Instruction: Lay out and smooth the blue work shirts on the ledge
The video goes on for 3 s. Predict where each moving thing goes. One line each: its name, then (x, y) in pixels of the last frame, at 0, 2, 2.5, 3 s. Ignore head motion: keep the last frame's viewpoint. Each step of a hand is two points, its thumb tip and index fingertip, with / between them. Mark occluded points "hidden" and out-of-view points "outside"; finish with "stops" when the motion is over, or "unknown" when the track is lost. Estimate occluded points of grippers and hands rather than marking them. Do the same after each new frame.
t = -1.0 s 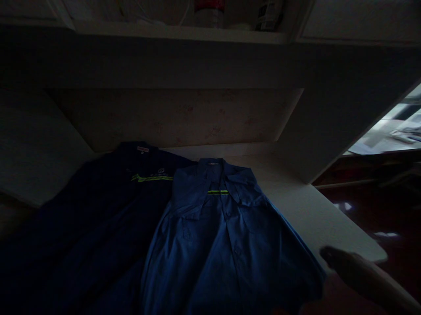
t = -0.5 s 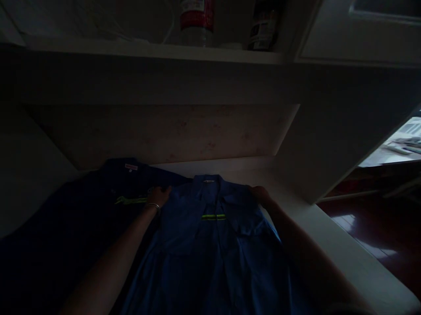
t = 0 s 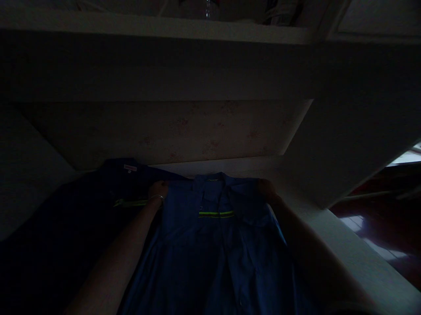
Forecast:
lighter blue work shirt: (217, 249) hidden hidden (239, 261)

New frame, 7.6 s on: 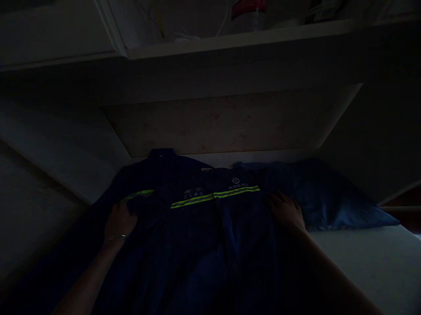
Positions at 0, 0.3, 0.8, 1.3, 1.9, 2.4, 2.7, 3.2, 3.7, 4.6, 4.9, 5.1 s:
navy work shirt with chest logos: (214, 245) (221, 240) (215, 236) (212, 233) (210, 233) (216, 243) (215, 245) (215, 245) (224, 242) (228, 243) stops
left hand: (132, 210)/(131, 200) (196, 199)/(194, 191) (201, 205)/(200, 196) (201, 205)/(200, 196) (200, 205)/(200, 195) (198, 204)/(197, 197) (158, 208)/(151, 203) (144, 210)/(143, 200) (186, 205)/(184, 196) (189, 208)/(187, 199) stops
right hand: (270, 201)/(269, 194) (270, 200)/(269, 194) (231, 168)/(232, 163) (210, 175)/(213, 177) (215, 165)/(218, 157) (232, 209)/(229, 210) stops

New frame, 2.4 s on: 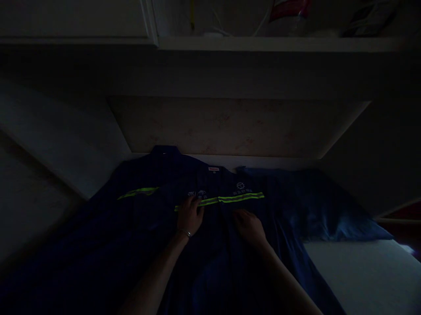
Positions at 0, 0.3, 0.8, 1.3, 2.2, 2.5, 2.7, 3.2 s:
navy work shirt with chest logos: (220, 249) (220, 250) (217, 250) (228, 248) (231, 248) (231, 249) (231, 249) (225, 249)
left hand: (203, 207)/(202, 200) (162, 209)/(154, 203) (147, 210)/(146, 199) (191, 207)/(188, 198) (193, 210)/(191, 201) stops

